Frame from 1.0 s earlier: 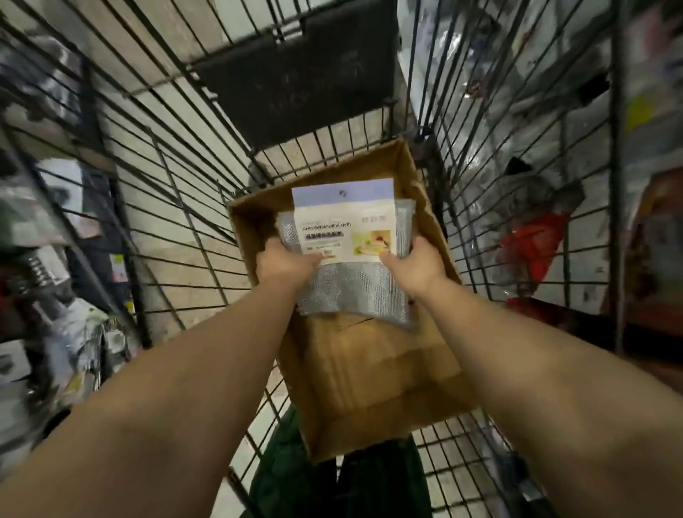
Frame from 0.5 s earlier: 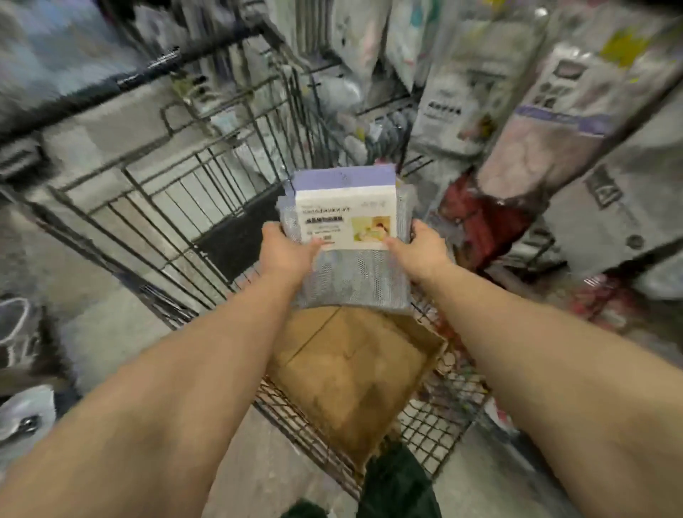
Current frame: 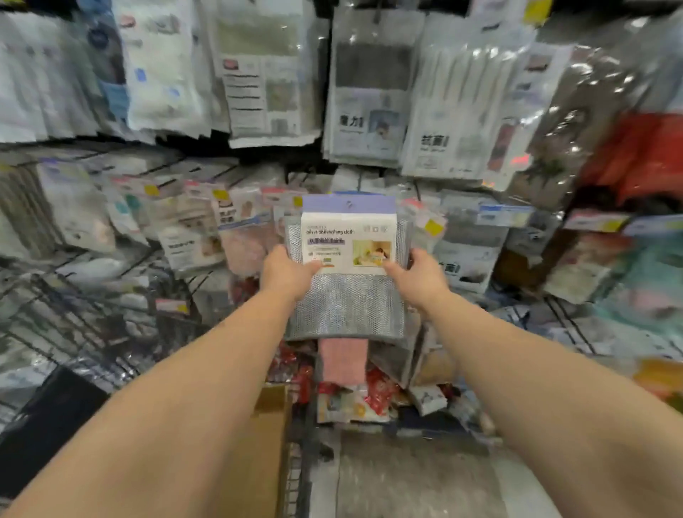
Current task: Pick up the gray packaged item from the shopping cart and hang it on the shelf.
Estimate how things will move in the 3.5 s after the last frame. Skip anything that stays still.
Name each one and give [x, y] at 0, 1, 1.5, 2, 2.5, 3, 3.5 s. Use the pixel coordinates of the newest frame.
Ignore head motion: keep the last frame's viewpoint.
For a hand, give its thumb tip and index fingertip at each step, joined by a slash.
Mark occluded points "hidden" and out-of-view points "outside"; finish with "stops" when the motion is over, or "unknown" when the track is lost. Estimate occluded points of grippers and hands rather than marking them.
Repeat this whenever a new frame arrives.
gray dishcloth pack with purple and white label: [347, 268] outside outside outside outside outside outside
left hand: [320, 261]/[296, 256] outside outside outside outside outside outside
right hand: [386, 260]/[395, 256] outside outside outside outside outside outside

